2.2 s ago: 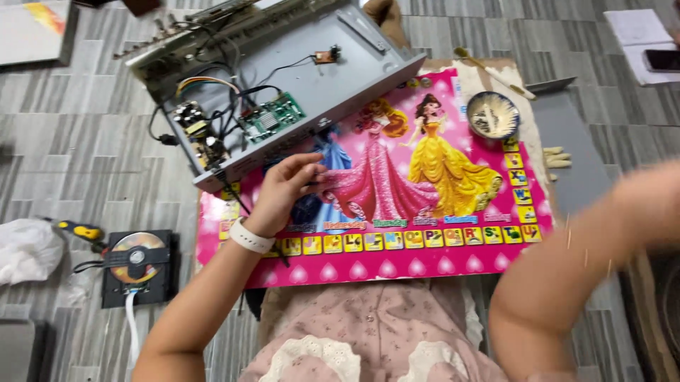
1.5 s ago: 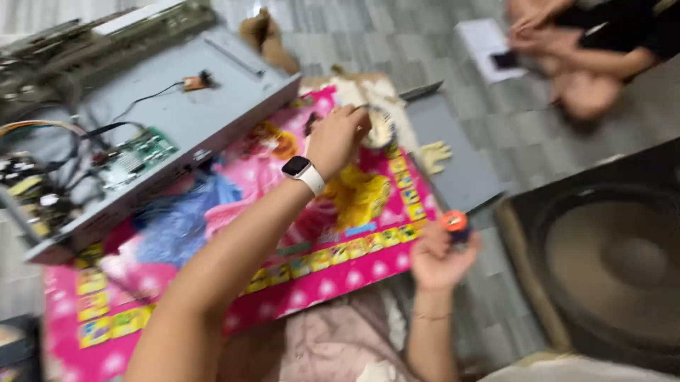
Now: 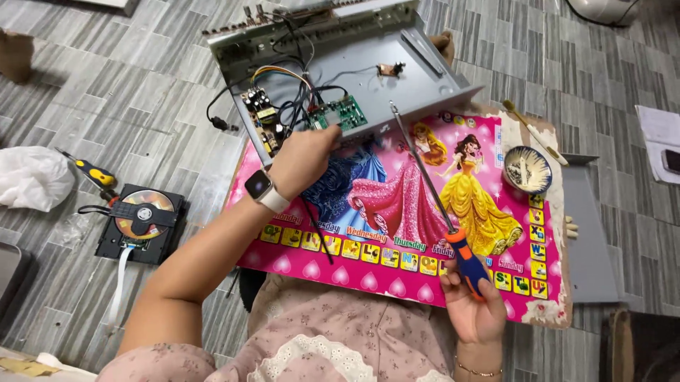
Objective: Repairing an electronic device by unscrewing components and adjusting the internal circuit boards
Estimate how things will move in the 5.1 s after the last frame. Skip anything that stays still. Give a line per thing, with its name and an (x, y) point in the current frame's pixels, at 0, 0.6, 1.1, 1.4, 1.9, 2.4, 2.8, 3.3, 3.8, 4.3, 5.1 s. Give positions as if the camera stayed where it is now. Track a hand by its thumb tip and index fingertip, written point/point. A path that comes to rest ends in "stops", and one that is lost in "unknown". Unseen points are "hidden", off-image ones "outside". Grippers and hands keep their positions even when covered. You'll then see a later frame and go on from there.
long screwdriver with blue and orange handle: (455, 236) (424, 256) (416, 255) (412, 253) (406, 256) (402, 258) (402, 258) (400, 258) (413, 243) stops
left hand: (330, 144)/(332, 139) (321, 148)/(314, 143) (319, 153)/(314, 147) (315, 146)/(316, 144) (338, 145)/(328, 131) (336, 146)/(326, 133) stops
right hand: (481, 284)/(473, 256) (458, 302)/(452, 274) (445, 302)/(443, 274) (440, 302)/(441, 274) (438, 302)/(442, 274) (426, 303)/(433, 274) (424, 305)/(431, 274) (422, 305)/(430, 275) (434, 282)/(444, 255) (378, 249)/(375, 212) (335, 259)/(321, 216)

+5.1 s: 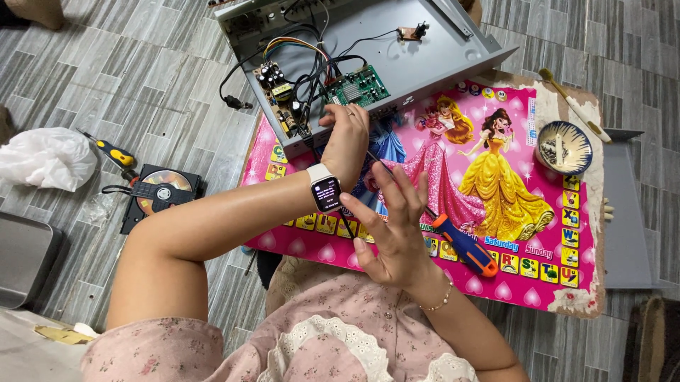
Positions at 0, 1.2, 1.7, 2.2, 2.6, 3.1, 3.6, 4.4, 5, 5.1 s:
right hand: (352, 238)/(338, 194) (354, 240)/(343, 195) (353, 239)/(340, 194) (342, 237)/(326, 192) (339, 233)/(322, 189) (346, 231)/(334, 185) (351, 237)/(339, 191) (349, 236)/(333, 192) (346, 233)/(327, 194) (345, 233)/(328, 190)

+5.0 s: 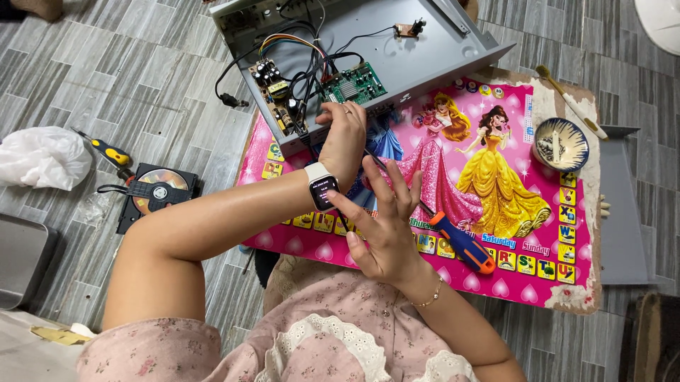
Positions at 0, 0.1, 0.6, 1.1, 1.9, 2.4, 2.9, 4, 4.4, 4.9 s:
long screwdriver with blue and orange handle: (437, 219) (437, 219) (434, 220) (429, 238) (427, 231) (427, 230) (427, 229) (419, 239) (421, 237) (416, 236)
left hand: (348, 122)/(342, 105) (346, 122)/(341, 106) (338, 128)/(333, 106) (340, 123)/(335, 109) (329, 126)/(331, 111) (330, 125)/(331, 111) (329, 125)/(332, 110) (330, 123)/(331, 116) (333, 125)/(330, 116) (339, 123)/(342, 111)
right hand: (345, 232)/(325, 192) (344, 231)/(326, 188) (441, 260)/(460, 224) (439, 275)/(451, 254) (441, 269)/(447, 246) (438, 267)/(446, 244) (437, 266)/(446, 244) (425, 267)/(434, 249) (438, 281)/(453, 247) (425, 285)/(442, 263)

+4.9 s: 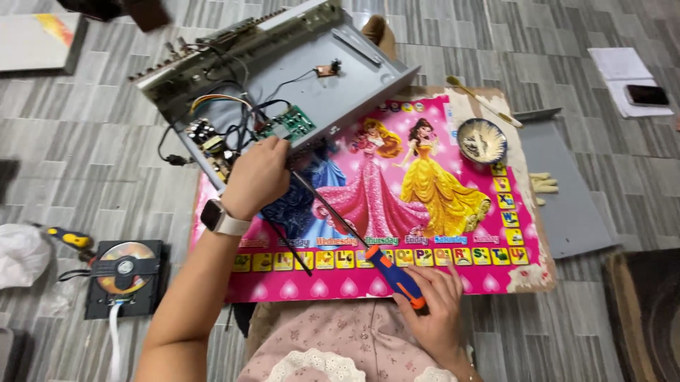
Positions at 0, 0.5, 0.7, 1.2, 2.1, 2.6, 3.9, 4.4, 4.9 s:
long screwdriver with blue and orange handle: (372, 253) (374, 249) (373, 251) (368, 257) (367, 259) (367, 258) (386, 259) (381, 253) (375, 257)
left hand: (281, 164)/(282, 154) (279, 166)/(282, 152) (278, 166)/(283, 147) (273, 168)/(283, 150) (271, 166)/(278, 148) (271, 167)/(280, 146) (382, 270)/(375, 248) (380, 267)/(384, 237) (367, 267)/(374, 242)
right hand: (394, 296)/(405, 271) (391, 288)/(403, 268) (410, 307)/(428, 264) (397, 305)/(397, 301) (392, 307)/(402, 285) (387, 310)/(408, 268) (388, 295)/(417, 267) (414, 282)/(414, 273) (395, 292)/(403, 276)

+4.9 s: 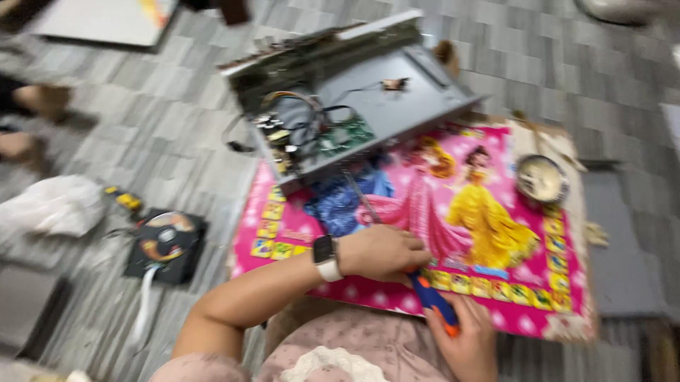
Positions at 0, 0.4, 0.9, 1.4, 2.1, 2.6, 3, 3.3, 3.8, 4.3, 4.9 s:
left hand: (407, 282)/(419, 259) (414, 283)/(418, 263) (411, 275)/(427, 260) (412, 282)/(432, 268) (413, 280)/(431, 261) (415, 275)/(435, 258) (407, 274)/(423, 258) (413, 288)/(416, 257) (404, 266)/(412, 248) (401, 258)/(407, 249) (402, 245)/(405, 238)
right hand: (429, 315)/(439, 300) (420, 314)/(450, 298) (426, 315)/(451, 294) (453, 322)/(460, 291) (452, 311)/(450, 290) (452, 318)/(453, 290) (433, 322)/(456, 285) (426, 315)/(440, 293) (432, 315)/(443, 293) (430, 317)/(448, 289) (445, 311)/(452, 289)

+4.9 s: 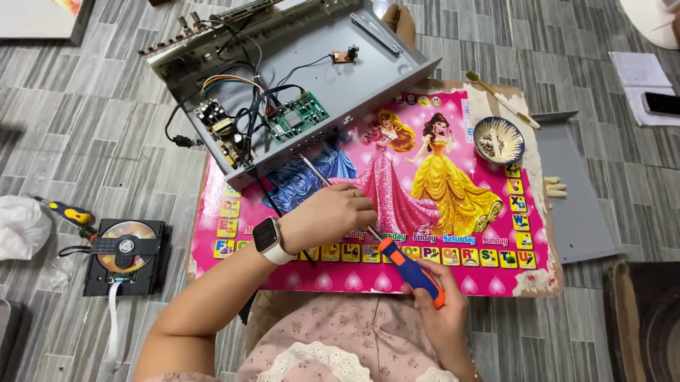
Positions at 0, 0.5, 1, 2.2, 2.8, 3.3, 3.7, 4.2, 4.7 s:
left hand: (363, 228)/(366, 220) (364, 230)/(364, 224) (366, 236)/(369, 224) (362, 228)/(370, 220) (362, 229)/(364, 220) (360, 232)/(364, 223) (369, 235)/(370, 230) (371, 240)/(370, 234) (365, 229)/(374, 226)
right hand: (413, 286)/(419, 263) (404, 291)/(422, 275) (399, 287)/(418, 265) (408, 286)/(418, 261) (406, 286)/(415, 261) (402, 287)/(410, 267) (392, 292)/(404, 267) (393, 281)/(401, 267) (389, 276)/(397, 254)

